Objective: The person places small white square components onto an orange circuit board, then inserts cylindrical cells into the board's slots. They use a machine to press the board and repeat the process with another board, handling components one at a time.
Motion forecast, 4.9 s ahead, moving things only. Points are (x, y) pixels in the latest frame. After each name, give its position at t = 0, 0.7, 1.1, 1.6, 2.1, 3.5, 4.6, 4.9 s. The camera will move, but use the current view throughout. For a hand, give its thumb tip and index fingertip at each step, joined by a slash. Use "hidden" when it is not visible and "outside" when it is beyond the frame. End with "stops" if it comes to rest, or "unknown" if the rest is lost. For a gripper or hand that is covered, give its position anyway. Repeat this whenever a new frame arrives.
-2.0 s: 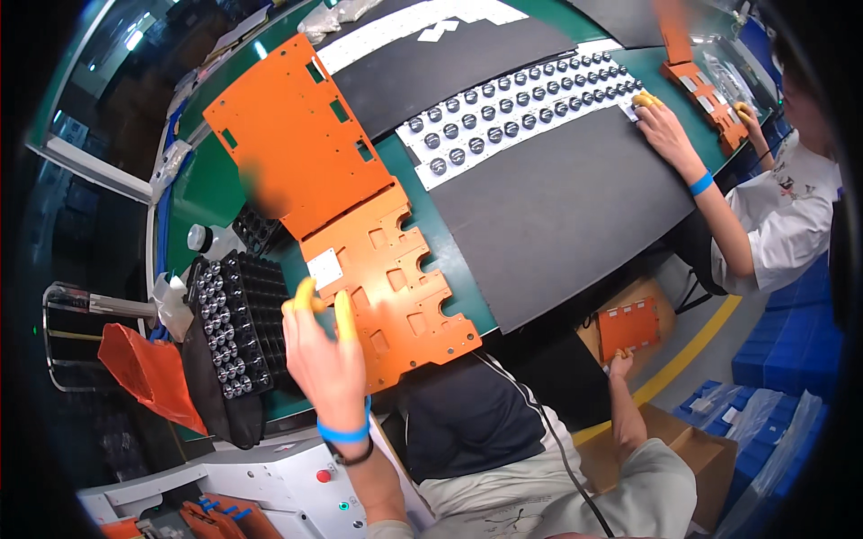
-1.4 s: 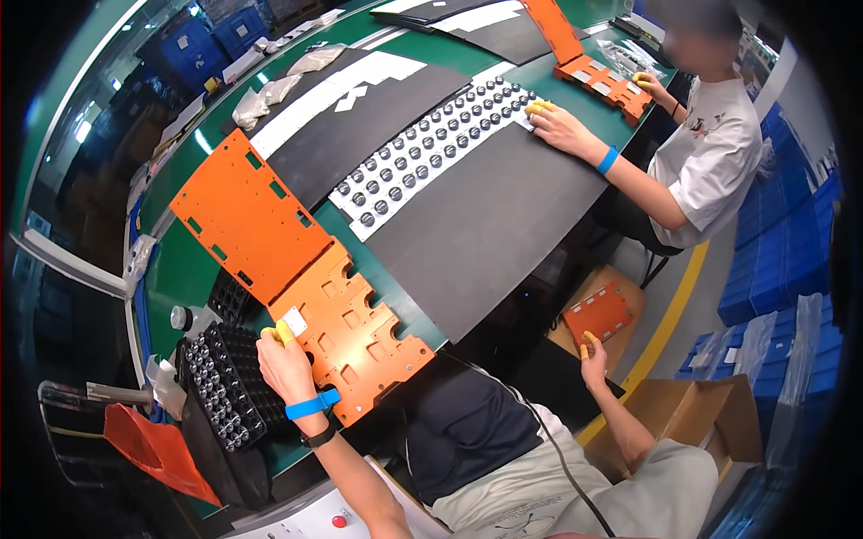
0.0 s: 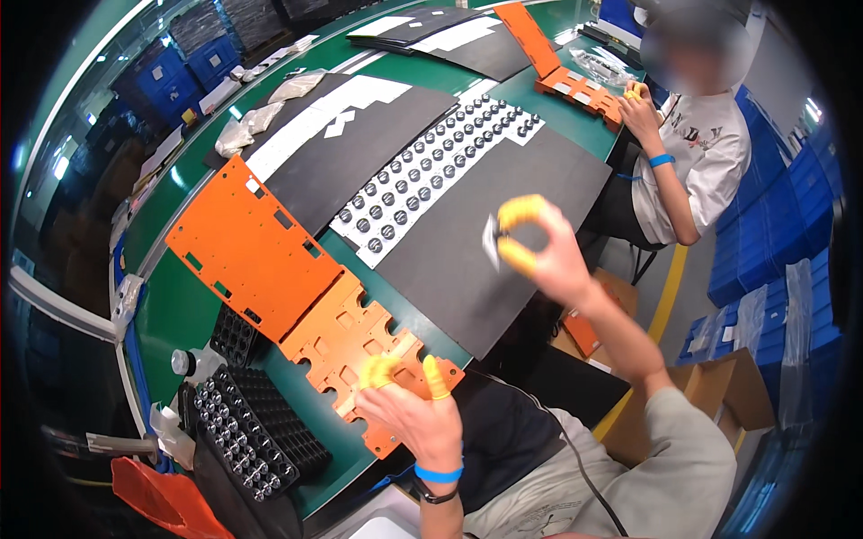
white square plate with black lens: (492, 241) (518, 144) hidden hidden hidden hidden hidden hidden
bunch of white square plates: (341, 121) (341, 121) (341, 121) (341, 121) (342, 126) (367, 107) (388, 110) (368, 119)
left hand: (429, 361)/(401, 367) (443, 360)/(380, 345) (448, 359)/(385, 345) (457, 368)/(391, 352) (465, 380)/(395, 350) (472, 386)/(411, 364) (467, 381)/(410, 354) (459, 375)/(405, 348)
right hand: (504, 247)/(511, 228) (519, 142)/(522, 136) (486, 156)/(476, 146) (349, 137)/(361, 117) (345, 140)/(347, 132) (373, 121)/(375, 116) (375, 115)/(390, 94) (355, 136)/(368, 126)

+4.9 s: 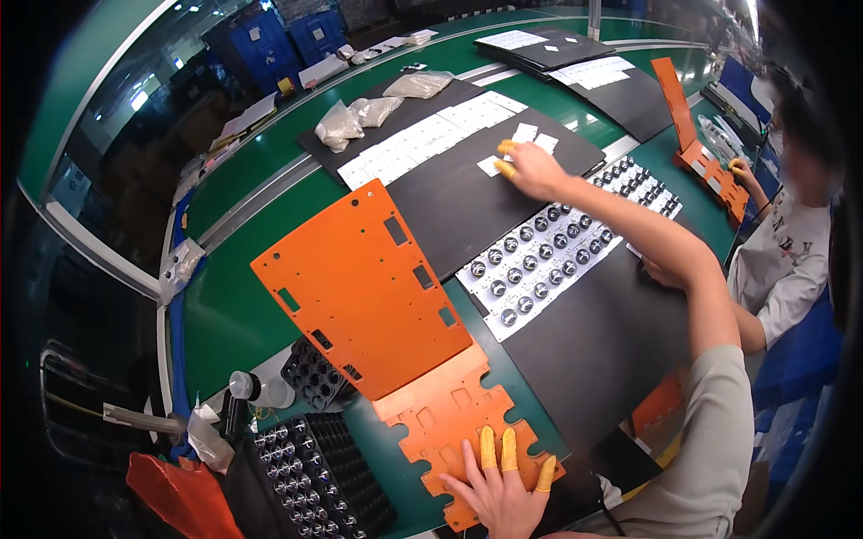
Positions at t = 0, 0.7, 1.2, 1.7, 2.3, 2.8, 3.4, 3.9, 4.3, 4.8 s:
bunch of white square plates: (512, 156) (517, 159) (484, 188) (483, 194) (482, 186) (489, 181) (516, 191) (499, 203) (506, 183) (497, 195)
left hand: (551, 463)/(509, 430) (545, 458)/(498, 435) (541, 451)/(496, 432) (542, 453)/(497, 432) (544, 453)/(502, 432) (544, 452)/(501, 431) (543, 449)/(491, 429) (543, 446)/(490, 427) (545, 450)/(499, 430) (546, 452)/(503, 430)
right hand: (489, 169)/(502, 158) (489, 192)/(504, 158) (477, 201)/(479, 178) (475, 188)/(484, 186) (484, 189)/(488, 179) (486, 179)/(478, 168) (521, 205)/(519, 201) (502, 216)/(502, 207) (509, 179)/(507, 176) (494, 199)/(496, 192)

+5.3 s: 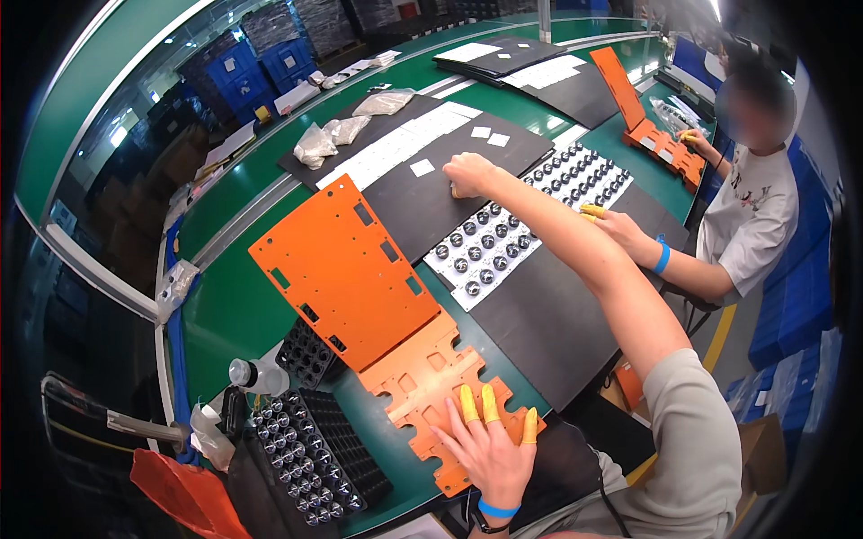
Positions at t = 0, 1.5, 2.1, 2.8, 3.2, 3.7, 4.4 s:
bunch of white square plates: (456, 183) (458, 179) (458, 174) (463, 444) (463, 424) (454, 465) (461, 461)
left hand: (529, 413)/(485, 394) (532, 412)/(487, 394) (533, 413)/(489, 395) (432, 417)/(471, 371) (436, 396)/(454, 391) (419, 447)/(437, 426) (431, 446)/(462, 440)
right hand: (459, 190)/(461, 181) (461, 187)/(459, 174) (467, 180)/(458, 173) (494, 450)/(455, 455) (489, 338)/(489, 320) (492, 150)/(496, 144) (488, 135)/(489, 132)

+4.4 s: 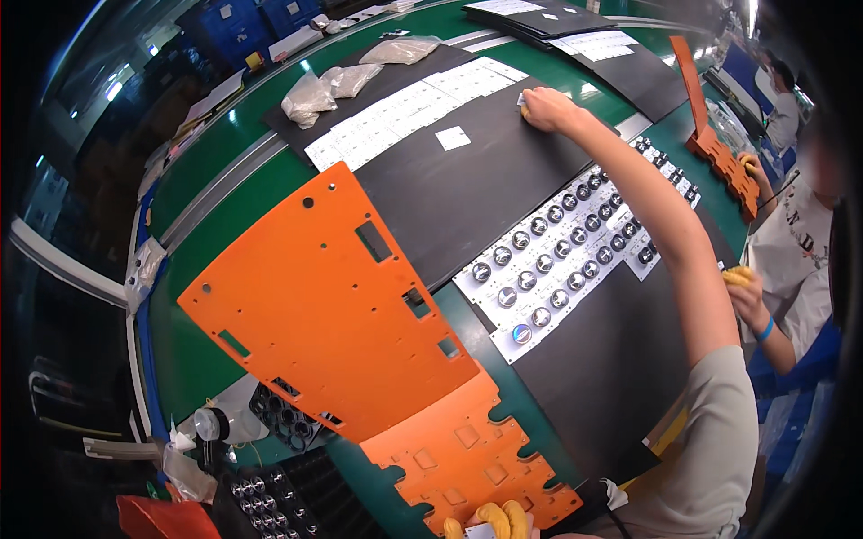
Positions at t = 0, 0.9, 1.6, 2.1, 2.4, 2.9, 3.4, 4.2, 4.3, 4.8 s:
bunch of white square plates: (481, 531) (496, 530) (506, 496) outside outside outside outside outside outside (493, 519)
black cylindrical lens: hidden hidden hidden hidden outside outside outside outside outside (540, 507)
small white square plate: hidden hidden hidden hidden hidden hidden outside outside outside (495, 512)
left hand: (445, 509)/(485, 512) (440, 506)/(499, 523) (455, 487)/(492, 455) outside outside outside/(435, 534) outside outside/(498, 534) outside/(489, 522) (518, 507)/(498, 482)
right hand: (531, 105)/(530, 101) (527, 120)/(530, 117) (539, 499)/(512, 503) outside outside outside outside outside outside (534, 511)/(537, 497)

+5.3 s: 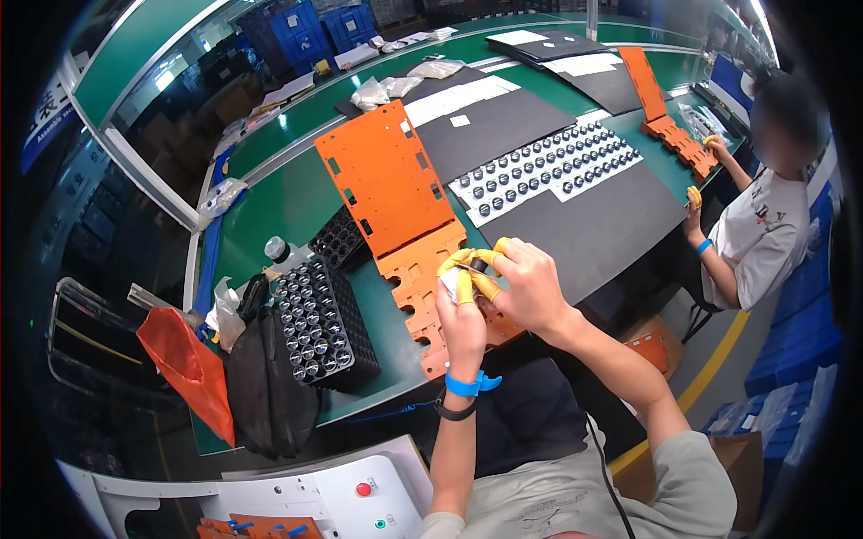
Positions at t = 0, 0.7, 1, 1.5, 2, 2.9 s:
bunch of white square plates: (456, 287) (441, 347) (446, 352) (447, 355) (457, 364) (440, 344)
black cylindrical lens: (477, 267) (473, 301) (468, 312) (457, 319) (459, 325) (481, 237)
small white square plate: (460, 276) (462, 302) (460, 316) (450, 322) (456, 328) (468, 239)
left hand: (463, 272)/(466, 253) (441, 327)/(440, 310) (457, 343)/(442, 307) (450, 331)/(440, 310) (433, 336)/(450, 316) (458, 321)/(449, 299)
right hand: (482, 278)/(487, 262) (481, 310)/(472, 279) (477, 322)/(470, 294) (471, 332)/(462, 303) (469, 336)/(462, 309) (477, 239)/(496, 247)

